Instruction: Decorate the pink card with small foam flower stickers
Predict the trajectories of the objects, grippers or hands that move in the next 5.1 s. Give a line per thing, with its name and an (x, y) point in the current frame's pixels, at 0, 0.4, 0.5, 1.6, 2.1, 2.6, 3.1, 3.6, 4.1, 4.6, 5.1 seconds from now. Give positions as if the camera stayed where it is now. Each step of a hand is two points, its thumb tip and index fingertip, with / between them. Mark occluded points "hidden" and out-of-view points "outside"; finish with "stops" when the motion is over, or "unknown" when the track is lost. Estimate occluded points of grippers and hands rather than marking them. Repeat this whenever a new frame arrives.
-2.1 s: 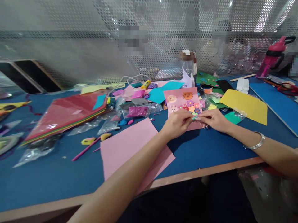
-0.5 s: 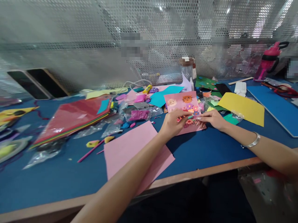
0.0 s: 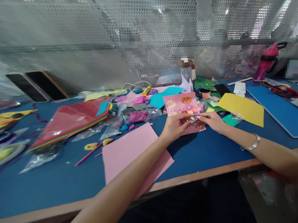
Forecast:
left hand: (191, 119)/(193, 116) (192, 121)/(195, 118) (192, 121)/(194, 120) (193, 121)/(194, 117) (187, 120)/(187, 119) (192, 122)/(194, 118) (188, 124)/(188, 122) (185, 117)/(185, 115) (191, 124)/(195, 118) (191, 124)/(193, 121) (186, 119)/(187, 118)
right hand: (197, 117)/(194, 120) (194, 123)/(191, 125) (194, 122)/(193, 126) (195, 122)/(193, 126) (199, 114)/(202, 119) (194, 124)/(193, 125) (197, 119)/(199, 122) (199, 117)/(195, 119) (196, 119)/(197, 126) (195, 120)/(198, 125) (198, 115)/(198, 120)

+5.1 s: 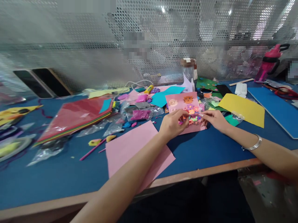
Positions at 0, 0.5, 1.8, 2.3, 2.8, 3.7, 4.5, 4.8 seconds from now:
thin pink strip: (195, 113) (194, 117) (196, 121) (195, 117) (196, 116) (198, 119) (196, 114) (195, 120)
left hand: (188, 118)/(188, 117) (195, 123)/(194, 117) (194, 122)/(195, 121) (189, 116)/(189, 116) (191, 119)/(193, 112) (195, 122)/(194, 122) (191, 119)/(189, 119) (196, 125)/(195, 122)
right hand: (199, 115)/(199, 119) (196, 122)/(191, 120) (195, 125)/(198, 130) (197, 119)/(199, 123) (198, 118)/(196, 122) (197, 122)/(198, 124) (199, 116)/(197, 121) (196, 123)/(193, 120)

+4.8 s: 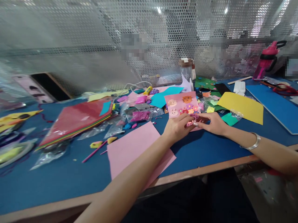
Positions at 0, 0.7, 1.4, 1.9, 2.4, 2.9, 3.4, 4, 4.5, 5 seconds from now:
thin pink strip: (195, 119) (195, 114) (196, 114) (195, 114) (196, 114) (195, 120) (192, 111) (196, 119) (193, 116) (195, 115)
left hand: (195, 123)/(194, 121) (191, 118)/(192, 116) (190, 117)/(193, 114) (192, 119)/(193, 117) (192, 120)/(194, 111) (197, 124)/(195, 124) (188, 114)/(188, 114) (195, 121)/(198, 117) (192, 114)/(191, 118) (192, 115)/(192, 110)
right hand: (196, 122)/(192, 119) (196, 116)/(197, 122) (196, 117)/(196, 122) (196, 115)/(198, 122) (196, 116)/(196, 122) (194, 121)/(198, 127) (198, 112)/(200, 121) (195, 127)/(190, 125) (194, 122)/(192, 126) (195, 121)/(192, 124)

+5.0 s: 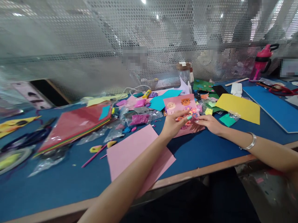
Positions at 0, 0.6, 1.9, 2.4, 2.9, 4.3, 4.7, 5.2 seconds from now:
thin pink strip: (193, 117) (194, 123) (196, 123) (192, 120) (195, 117) (197, 119) (193, 112) (195, 114)
left hand: (190, 117)/(190, 112) (196, 126)/(195, 128) (196, 125)/(200, 123) (191, 117)/(190, 119) (196, 125)/(194, 111) (195, 123)/(192, 125) (184, 116)/(187, 112) (187, 119)/(186, 118)
right hand: (193, 123)/(191, 126) (192, 127)/(194, 132) (191, 133)/(189, 132) (192, 125)/(191, 129) (195, 117)/(189, 120) (196, 116)/(198, 122) (199, 113)/(201, 115) (201, 112)/(204, 116)

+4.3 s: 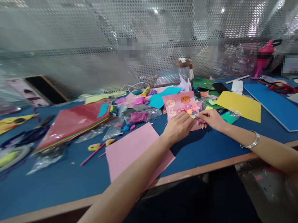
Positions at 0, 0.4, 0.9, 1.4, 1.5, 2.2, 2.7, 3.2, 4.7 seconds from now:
thin pink strip: (197, 117) (193, 110) (195, 112) (192, 113) (191, 114) (192, 116) (191, 114) (187, 112) (186, 120)
left hand: (195, 121)/(191, 123) (183, 114)/(187, 110) (187, 117)/(186, 116) (180, 113)/(185, 109) (180, 113)/(184, 111) (181, 116)/(182, 116) (177, 113)/(180, 113) (180, 113)/(183, 109) (185, 125)/(183, 124)
right hand: (196, 114)/(198, 120) (199, 111)/(201, 113) (200, 110)/(204, 114) (198, 117)/(200, 123) (197, 119)/(200, 125) (199, 119)/(202, 125) (199, 118)/(204, 123) (193, 115)/(197, 120) (190, 126)/(190, 127)

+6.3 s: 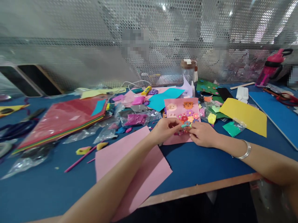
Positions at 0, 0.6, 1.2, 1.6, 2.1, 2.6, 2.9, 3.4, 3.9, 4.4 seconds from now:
thin pink strip: (186, 127) (185, 129) (186, 128) (185, 130) (185, 130) (186, 123) (189, 121) (191, 127) (189, 128) (188, 115)
left hand: (185, 125)/(183, 130) (166, 114)/(168, 115) (184, 132)/(182, 131) (182, 134)/(182, 134) (181, 134)/(180, 135) (183, 128)/(180, 131) (186, 129)/(188, 127) (191, 132)/(192, 128) (191, 131)/(186, 136) (179, 119)/(182, 117)
right hand: (190, 134)/(188, 133) (191, 134)/(186, 131) (190, 134)/(188, 132) (191, 134)/(186, 132) (191, 135)/(186, 134) (194, 133)/(187, 124) (194, 128)/(188, 120) (188, 133)/(193, 136) (188, 129)/(194, 137) (195, 117)/(193, 118)

